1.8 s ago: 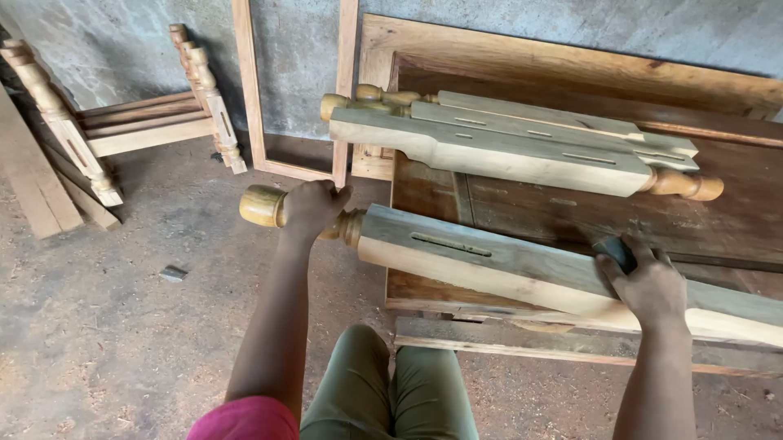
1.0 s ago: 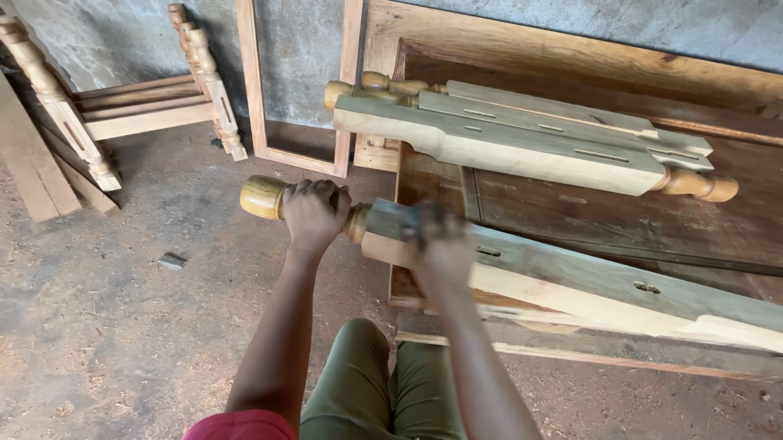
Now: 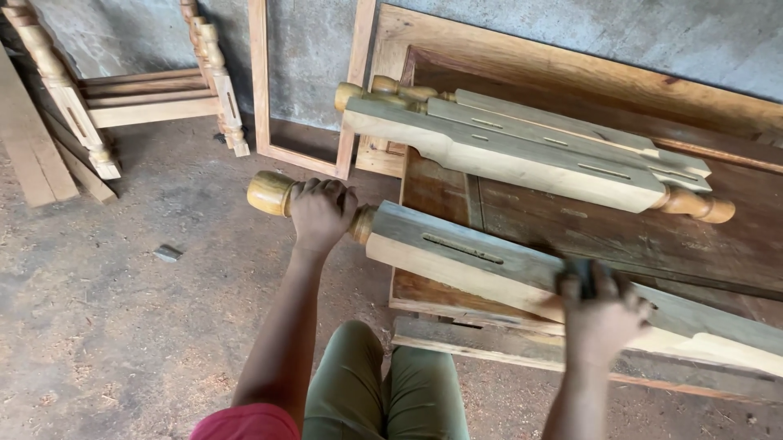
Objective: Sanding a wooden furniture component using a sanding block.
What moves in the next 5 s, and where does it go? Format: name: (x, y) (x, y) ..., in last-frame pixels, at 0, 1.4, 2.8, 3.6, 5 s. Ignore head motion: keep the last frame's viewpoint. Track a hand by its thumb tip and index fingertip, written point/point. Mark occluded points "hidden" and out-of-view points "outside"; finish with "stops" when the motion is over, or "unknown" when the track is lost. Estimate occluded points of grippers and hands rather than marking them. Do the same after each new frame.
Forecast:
dark gray sanding block: (581, 277) (657, 299) (707, 303) (507, 253) (497, 260)
right hand: (577, 274)/(595, 269) (648, 304)/(671, 296) (697, 306)/(715, 299) (501, 256)/(516, 238) (493, 266)/(510, 247)

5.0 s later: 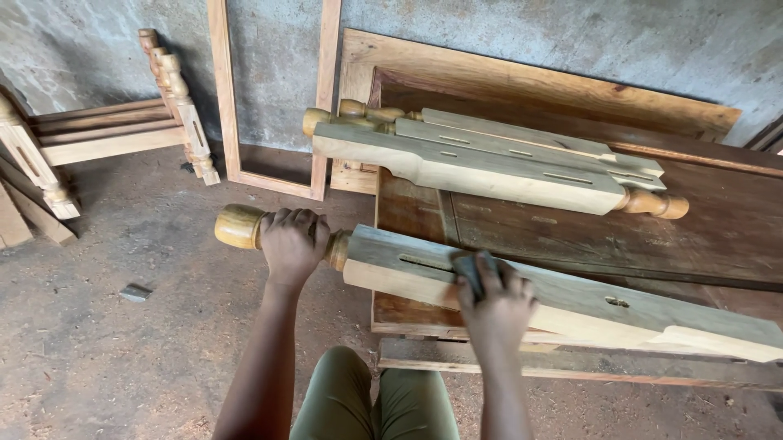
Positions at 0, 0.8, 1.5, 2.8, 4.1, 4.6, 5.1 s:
dark gray sanding block: (473, 271) (526, 287) (492, 276) (579, 288) (586, 295) (419, 247) (419, 246)
right hand: (470, 277)/(484, 257) (526, 292)/(542, 273) (483, 283)/(501, 263) (576, 282)/(589, 277) (578, 296)/(604, 285) (412, 262)/(426, 236) (413, 259)/(424, 234)

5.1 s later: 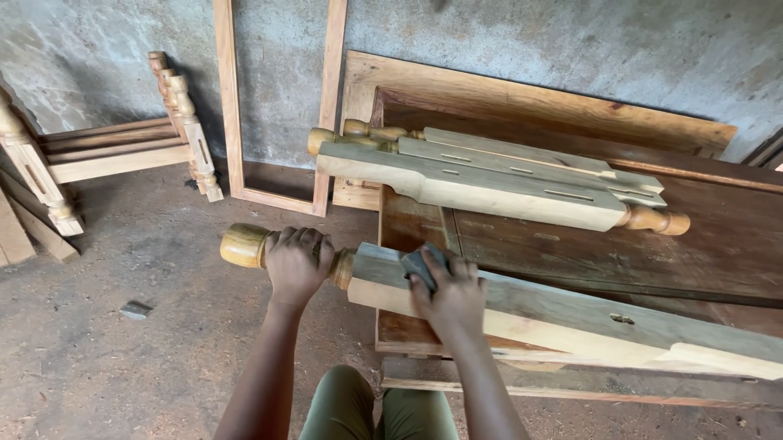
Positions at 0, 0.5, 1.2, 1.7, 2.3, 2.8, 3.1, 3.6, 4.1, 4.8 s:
dark gray sanding block: (423, 265) (491, 276) (390, 266) (399, 287) (363, 251) (497, 271) (522, 280) (409, 266) (568, 286) (459, 262)
right hand: (417, 278)/(427, 253) (482, 285)/(498, 263) (381, 282)/(392, 252) (391, 308)/(398, 274) (351, 268)/(363, 240) (488, 277)/(504, 257) (516, 282)/(531, 266) (404, 279)/(416, 251) (559, 290)/(574, 272) (450, 267)/(464, 248)

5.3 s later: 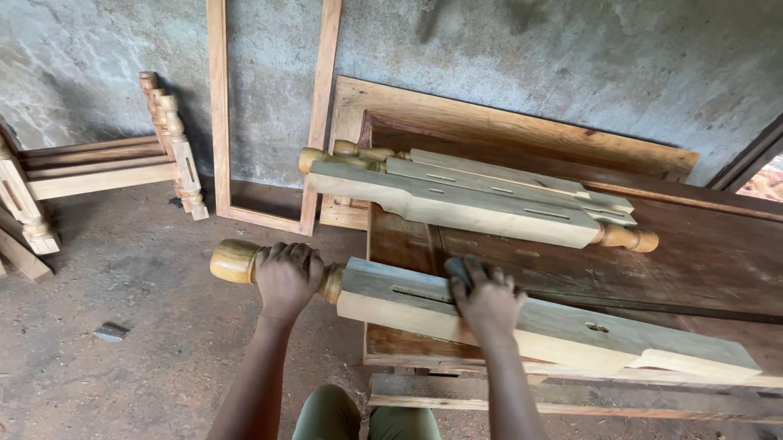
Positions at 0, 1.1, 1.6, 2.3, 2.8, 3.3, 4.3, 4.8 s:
long wooden post with turned knob: (491, 318) (492, 320) (491, 320) (490, 322) (492, 320) (491, 321) (492, 319) (492, 302)
dark gray sanding block: (462, 273) (397, 283) (560, 314) (451, 298) (494, 303) (556, 315) (553, 297) (565, 266)
left hand: (312, 251)/(306, 258) (313, 252)/(306, 259) (312, 252)/(304, 259) (311, 254)/(304, 258) (313, 254)/(304, 257) (313, 260)/(307, 258) (318, 253)/(305, 263) (341, 238)/(305, 260)
right hand: (455, 281)/(468, 258) (392, 298)/(402, 271) (552, 315)/(568, 301) (445, 305)/(460, 284) (489, 308)/(501, 289) (548, 319)/(569, 302) (546, 296)/(566, 284) (558, 267)/(577, 251)

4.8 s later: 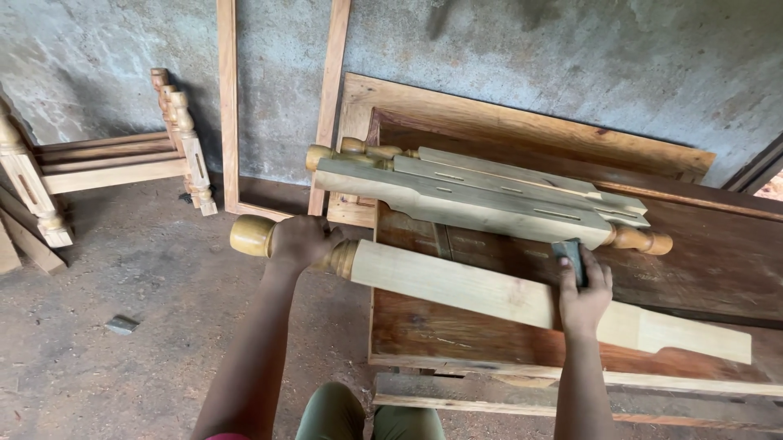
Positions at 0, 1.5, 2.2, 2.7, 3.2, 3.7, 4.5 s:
dark gray sanding block: (569, 260) (540, 278) (542, 282) (542, 284) (528, 282) (413, 249) (517, 277)
left hand: (346, 232)/(311, 253) (341, 242)/(317, 253) (343, 230)/(317, 251) (341, 230)/(323, 244) stops
right hand: (562, 261)/(581, 246) (534, 283)/(554, 265) (533, 287)/(554, 269) (533, 288)/(556, 271) (520, 288)/(538, 270) (405, 261)/(411, 241) (508, 275)/(521, 269)

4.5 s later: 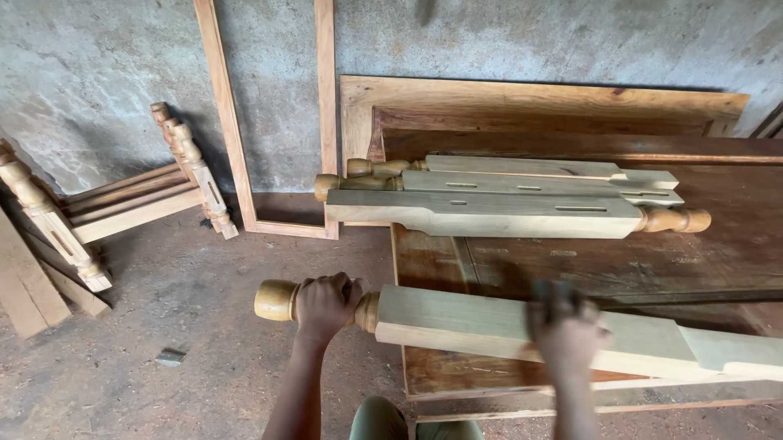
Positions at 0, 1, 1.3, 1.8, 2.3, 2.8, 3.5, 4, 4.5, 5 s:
dark gray sanding block: (551, 299) (546, 306) (458, 294) (435, 290) (551, 299) (402, 289) (536, 295) (420, 299) (525, 305) (409, 299)
right hand: (540, 300)/(554, 290) (537, 310)/(549, 290) (454, 302)/(458, 279) (429, 304)/(432, 280) (540, 306)/(555, 289) (396, 306)/(400, 280) (526, 303)/(542, 285) (416, 314)/(421, 290) (518, 315)/(531, 292) (402, 314)/(407, 288)

